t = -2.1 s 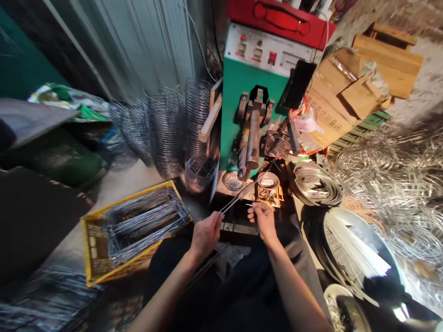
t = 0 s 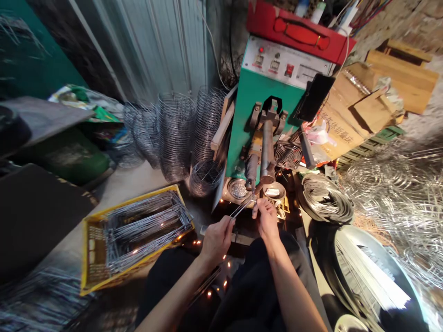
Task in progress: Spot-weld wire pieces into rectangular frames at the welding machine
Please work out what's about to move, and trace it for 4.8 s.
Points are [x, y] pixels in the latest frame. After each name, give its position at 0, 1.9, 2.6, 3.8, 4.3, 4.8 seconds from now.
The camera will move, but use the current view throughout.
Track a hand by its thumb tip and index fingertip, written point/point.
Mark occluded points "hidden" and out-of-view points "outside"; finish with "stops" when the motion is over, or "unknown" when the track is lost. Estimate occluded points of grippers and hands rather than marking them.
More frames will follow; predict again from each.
rectangular wire frame: hidden hidden [196, 264] [269, 270] [258, 291] [261, 278]
left hand: [233, 220]/[233, 227] [111, 260]/[113, 265] [179, 280]/[167, 292] [209, 291]/[205, 280] outside/[201, 306] outside/[203, 293]
right hand: [259, 198]/[258, 207] [234, 287]/[233, 286] [309, 250]/[307, 249] [373, 302]/[375, 306] [370, 302]/[375, 316] unknown

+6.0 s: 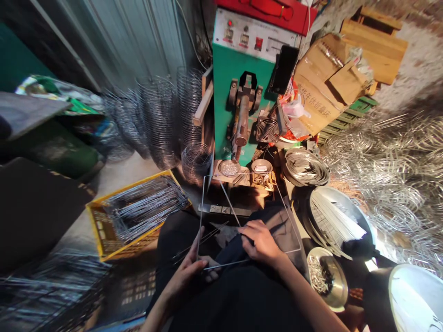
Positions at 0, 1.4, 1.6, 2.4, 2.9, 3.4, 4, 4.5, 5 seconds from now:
rectangular wire frame: [246, 218] [241, 213] [243, 211] [242, 208] [241, 208] [237, 185] [234, 145] [231, 139] [229, 140]
straight wire rod: [231, 205] [244, 210] [244, 209] [244, 208] [243, 208] [241, 189] [235, 143] [231, 137] [229, 138]
left hand: [209, 259]/[207, 232] [202, 260]/[200, 230] [203, 259]/[201, 229] [203, 257]/[200, 227] [201, 255]/[196, 226] [203, 226]/[199, 200] [208, 171]/[202, 155] [205, 161]/[198, 147] [204, 162]/[199, 149]
right hand: [246, 236]/[237, 232] [256, 259]/[243, 233] [257, 256]/[243, 231] [256, 254]/[243, 229] [254, 253]/[242, 229] [245, 224]/[241, 203] [246, 168]/[246, 159] [243, 159]/[244, 152] [246, 157]/[248, 150]

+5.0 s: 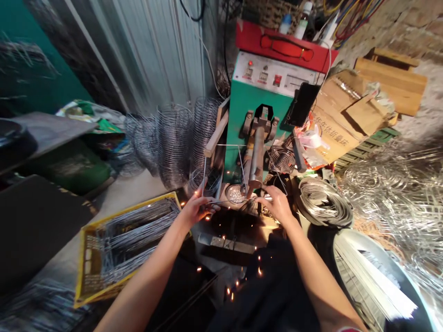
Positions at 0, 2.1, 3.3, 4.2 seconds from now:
rectangular wire frame: [242, 175] hidden [237, 215] [236, 212]
short metal pin: hidden [373, 319] [242, 221] [243, 213]
right hand: [260, 197]/[263, 187] [372, 318]/[368, 325] [245, 218]/[243, 224] [245, 211]/[247, 217]

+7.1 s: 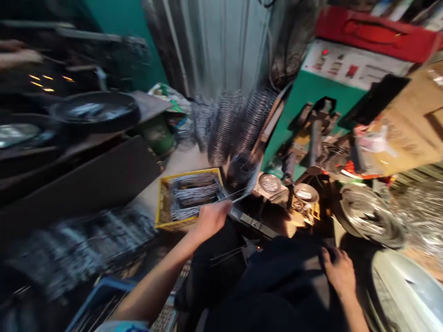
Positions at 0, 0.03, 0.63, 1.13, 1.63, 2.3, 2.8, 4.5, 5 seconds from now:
rectangular wire frame: [237, 195] [231, 192] [214, 195] [203, 196] hidden hidden hidden hidden hidden
rectangular wire frame: hidden hidden hidden hidden [242, 242] [247, 249] [234, 250] hidden hidden
left hand: [225, 207]/[229, 205] [215, 203]/[219, 202] unknown
right hand: [322, 249]/[324, 248] [322, 248]/[324, 249] [319, 245]/[324, 248] [322, 247]/[325, 247] [325, 249]/[325, 250] [336, 259]/[334, 257] [333, 256]/[331, 255] outside/[401, 324] outside/[402, 325]

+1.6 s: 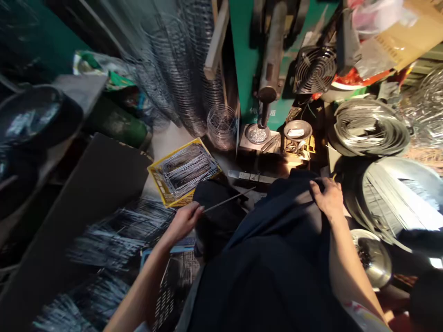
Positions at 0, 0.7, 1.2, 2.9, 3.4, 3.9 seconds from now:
rectangular wire frame: [227, 200] [234, 203] [224, 208] hidden hidden [252, 197]
straight wire rod: hidden hidden hidden hidden [398, 214] [315, 194]
left hand: [205, 210]/[200, 219] [219, 213]/[213, 223] [216, 204]/[208, 210] unknown
right hand: [312, 182]/[314, 183] [323, 188]/[322, 186] [320, 186]/[319, 185] [391, 229]/[385, 221] [388, 244]/[381, 226] [310, 245]/[309, 211]

